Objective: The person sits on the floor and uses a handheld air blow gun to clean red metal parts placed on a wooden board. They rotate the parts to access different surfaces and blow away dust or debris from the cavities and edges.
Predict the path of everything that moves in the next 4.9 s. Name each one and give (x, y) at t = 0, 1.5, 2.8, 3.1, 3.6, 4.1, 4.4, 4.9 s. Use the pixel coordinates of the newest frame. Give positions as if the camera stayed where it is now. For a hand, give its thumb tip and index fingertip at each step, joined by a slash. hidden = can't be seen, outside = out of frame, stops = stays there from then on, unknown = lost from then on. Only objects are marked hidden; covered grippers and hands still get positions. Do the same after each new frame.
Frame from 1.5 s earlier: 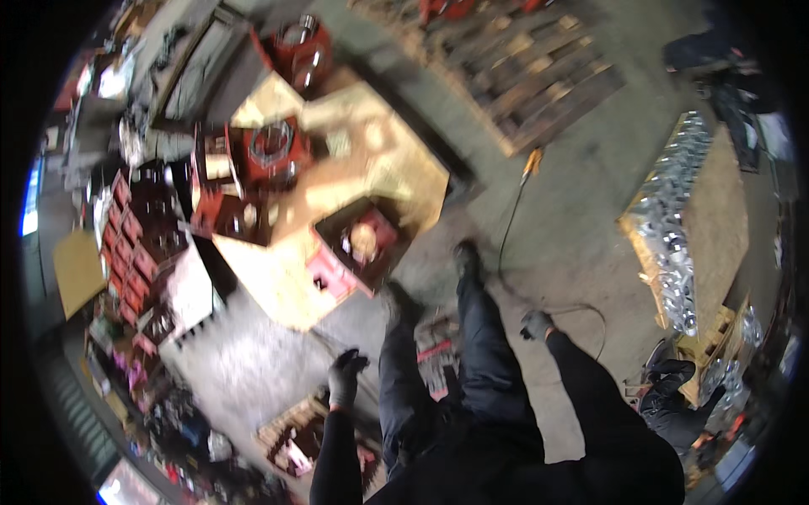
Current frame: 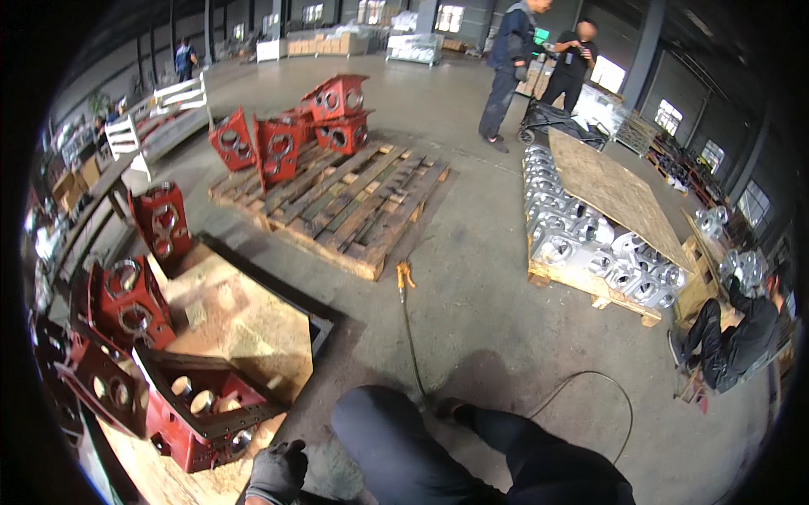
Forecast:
orange air blow gun with hose: (404, 275) (453, 349) (414, 248) (363, 324) (399, 341) (447, 312) (545, 236) (426, 240)
left hand: (300, 461)/(305, 454) (451, 370)/(464, 370) (450, 349)/(440, 323) (398, 364)/(415, 366) (437, 384)/(439, 393) (455, 414)/(458, 380) (407, 428)/(411, 404) (321, 449)/(323, 420)
right hand: (431, 418)/(435, 416) (482, 431)/(465, 430) (505, 378)/(489, 353) (474, 426)/(453, 412) (470, 413)/(456, 378) (469, 366)/(457, 345) (567, 258)/(573, 240) (443, 278)/(434, 255)

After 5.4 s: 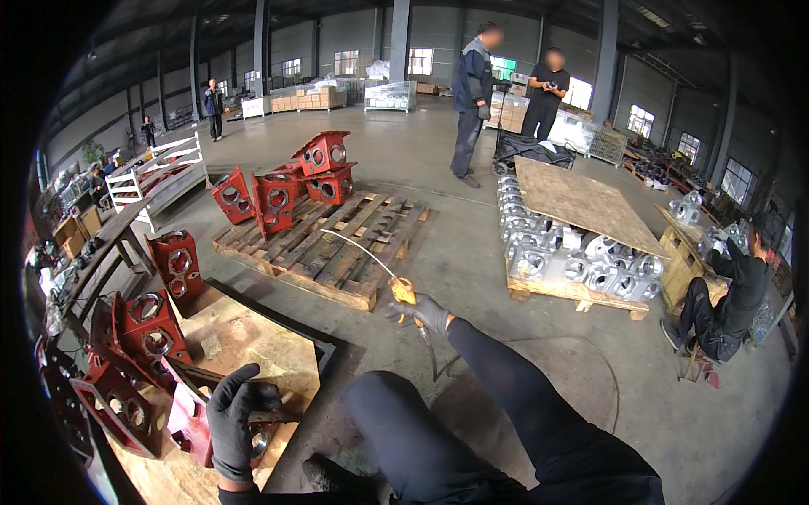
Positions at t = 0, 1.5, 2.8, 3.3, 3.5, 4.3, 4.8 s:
orange air blow gun with hose: (403, 292) (330, 303) (340, 326) (328, 340) (333, 333) (328, 327) (278, 356)
red cast metal gearbox housing: (209, 417) (214, 415) (226, 421) (225, 422) (229, 416) (226, 419) (229, 427)
left hand: (250, 386)/(256, 370) (248, 406)/(249, 394) (190, 377)/(183, 381) (188, 381)/(183, 378) (190, 377)/(184, 375) (191, 376)/(184, 376) (179, 409)/(181, 413)
right hand: (395, 305)/(390, 306) (326, 317)/(325, 318) (341, 340)/(344, 341) (330, 352)/(336, 356) (335, 345)/(339, 350) (325, 339)/(329, 343) (280, 381)/(273, 372)

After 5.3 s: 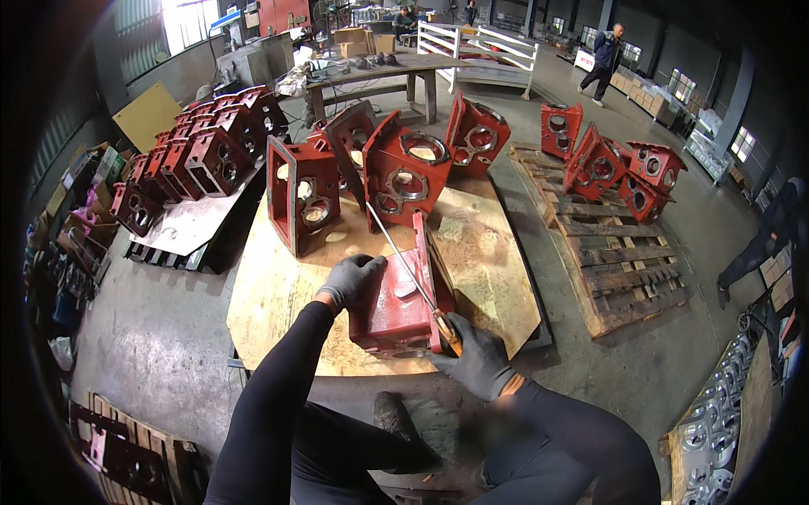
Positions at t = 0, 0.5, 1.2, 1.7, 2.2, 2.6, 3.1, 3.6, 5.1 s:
orange air blow gun with hose: (446, 330) (451, 312) (508, 228) (625, 317) (699, 306) (566, 375) (539, 352) (535, 361) (533, 313)
red cast metal gearbox housing: (398, 295) (398, 294) (395, 287) (391, 297) (407, 331) (389, 299) stops
left hand: (382, 260)/(373, 265) (368, 262)/(356, 273) (366, 247)/(362, 233) (404, 251)/(377, 257) (413, 292)/(387, 295) (386, 240)/(362, 253) (377, 243)/(355, 253) (390, 246)/(365, 254) (396, 248)/(373, 256)
right hand: (435, 354)/(449, 312) (451, 327)/(456, 284) (490, 241)/(490, 233) (611, 328)/(603, 325) (683, 327)/(676, 323) (562, 383)/(553, 384) (539, 359)/(523, 367) (534, 369)/(520, 375) (527, 326)/(523, 336)

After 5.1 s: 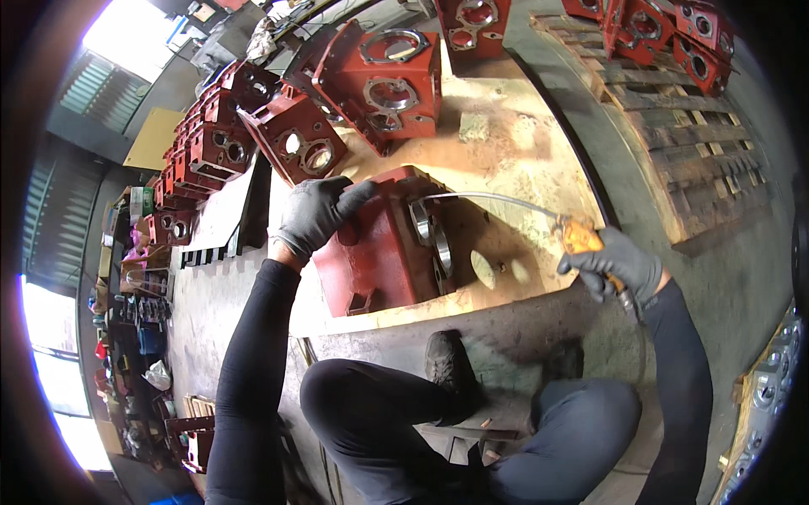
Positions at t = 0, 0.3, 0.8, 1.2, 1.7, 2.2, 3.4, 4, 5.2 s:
orange air blow gun with hose: (579, 237) (587, 251) (568, 257) (565, 240) (588, 287) (578, 279) (564, 267) (558, 248) (558, 274)
right hand: (570, 259)/(568, 271) (574, 270)/(575, 282) (558, 275)/(555, 285) (553, 263)/(552, 272) (576, 308)/(578, 316) (568, 309)/(565, 314) (556, 286)/(554, 296) (552, 271)/(552, 281) (553, 293)/(550, 300)

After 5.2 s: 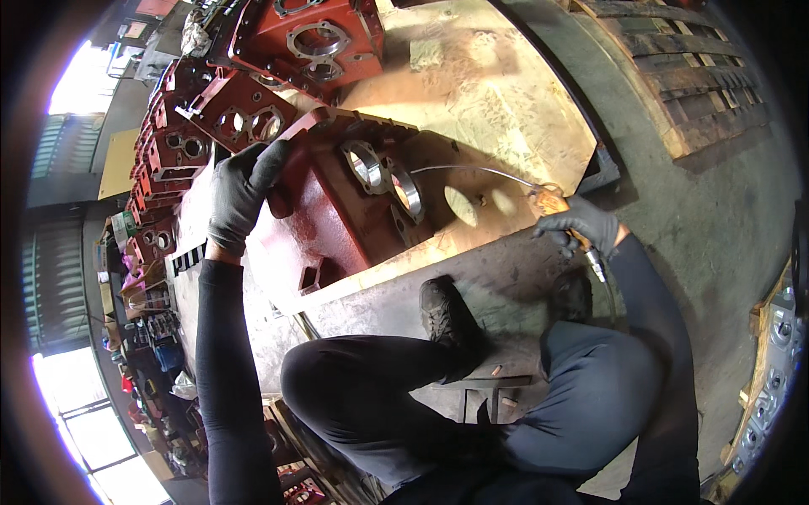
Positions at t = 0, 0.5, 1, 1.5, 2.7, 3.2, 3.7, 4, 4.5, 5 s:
orange air blow gun with hose: (550, 203) (562, 243) (580, 242) (570, 258) (568, 236) (561, 224) (587, 251) (572, 251) (610, 250) (422, 107)
red cast metal gearbox housing: (339, 199) (338, 199) (339, 199) (338, 199) (333, 198) (332, 200) (332, 198) (332, 199) (320, 219) (281, 262)
left hand: (281, 142)/(276, 165) (280, 143)/(272, 169) (282, 143)/(276, 168) (288, 140)/(285, 161) (288, 143)/(283, 160) (290, 142)/(286, 165) (291, 139)/(287, 168) (292, 145)/(284, 156) (351, 123)/(327, 130) (213, 244)/(218, 236)
right hand: (547, 226)/(545, 234) (553, 266)/(554, 272) (568, 267)/(570, 273) (559, 282)/(558, 285) (556, 261)/(552, 257) (557, 247)/(557, 255) (579, 279)/(577, 281) (561, 281)/(563, 286) (598, 276)/(595, 272) (406, 139)/(406, 117)

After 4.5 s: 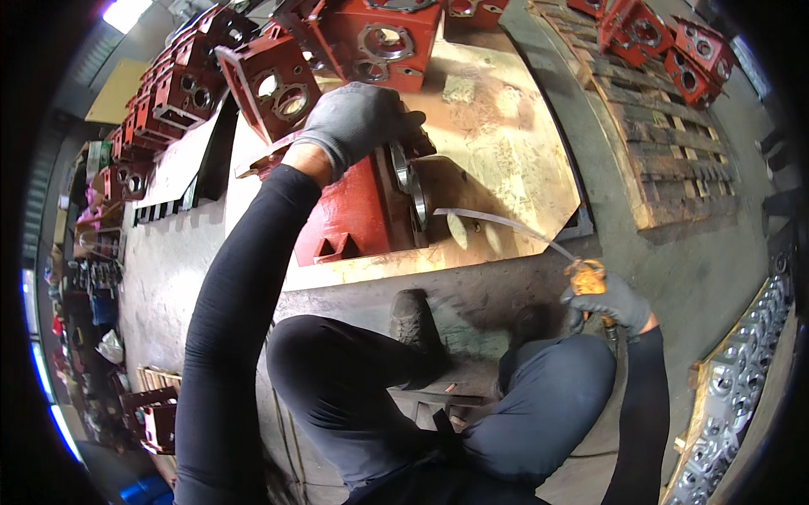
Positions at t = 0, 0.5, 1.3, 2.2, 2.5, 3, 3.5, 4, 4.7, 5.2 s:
orange air blow gun with hose: (587, 279) (484, 132) (335, 124) (323, 78) (324, 70) (302, 85) (314, 85) (326, 87) (332, 133) (460, 64)
red cast metal gearbox housing: (355, 196) (293, 228) (279, 258) (284, 228) (289, 219) (277, 218) (272, 228) (271, 227) (288, 240) (312, 226)
left hand: (419, 123)/(389, 120) (228, 186)/(232, 181) (203, 260)/(215, 249) (193, 230)/(205, 227) (196, 223)/(208, 222) (195, 220)/(205, 216) (189, 236)/(206, 232) (187, 252)/(200, 245) (200, 271)/(215, 261) (253, 208)/(250, 204)
right hand: (575, 297)/(572, 295) (464, 152)/(461, 136) (322, 145)/(335, 136) (327, 97)/(314, 90) (321, 89)/(320, 85) (296, 101)/(303, 98) (312, 108)/(307, 101) (325, 116)/(316, 102) (310, 147)/(318, 136) (451, 70)/(436, 64)

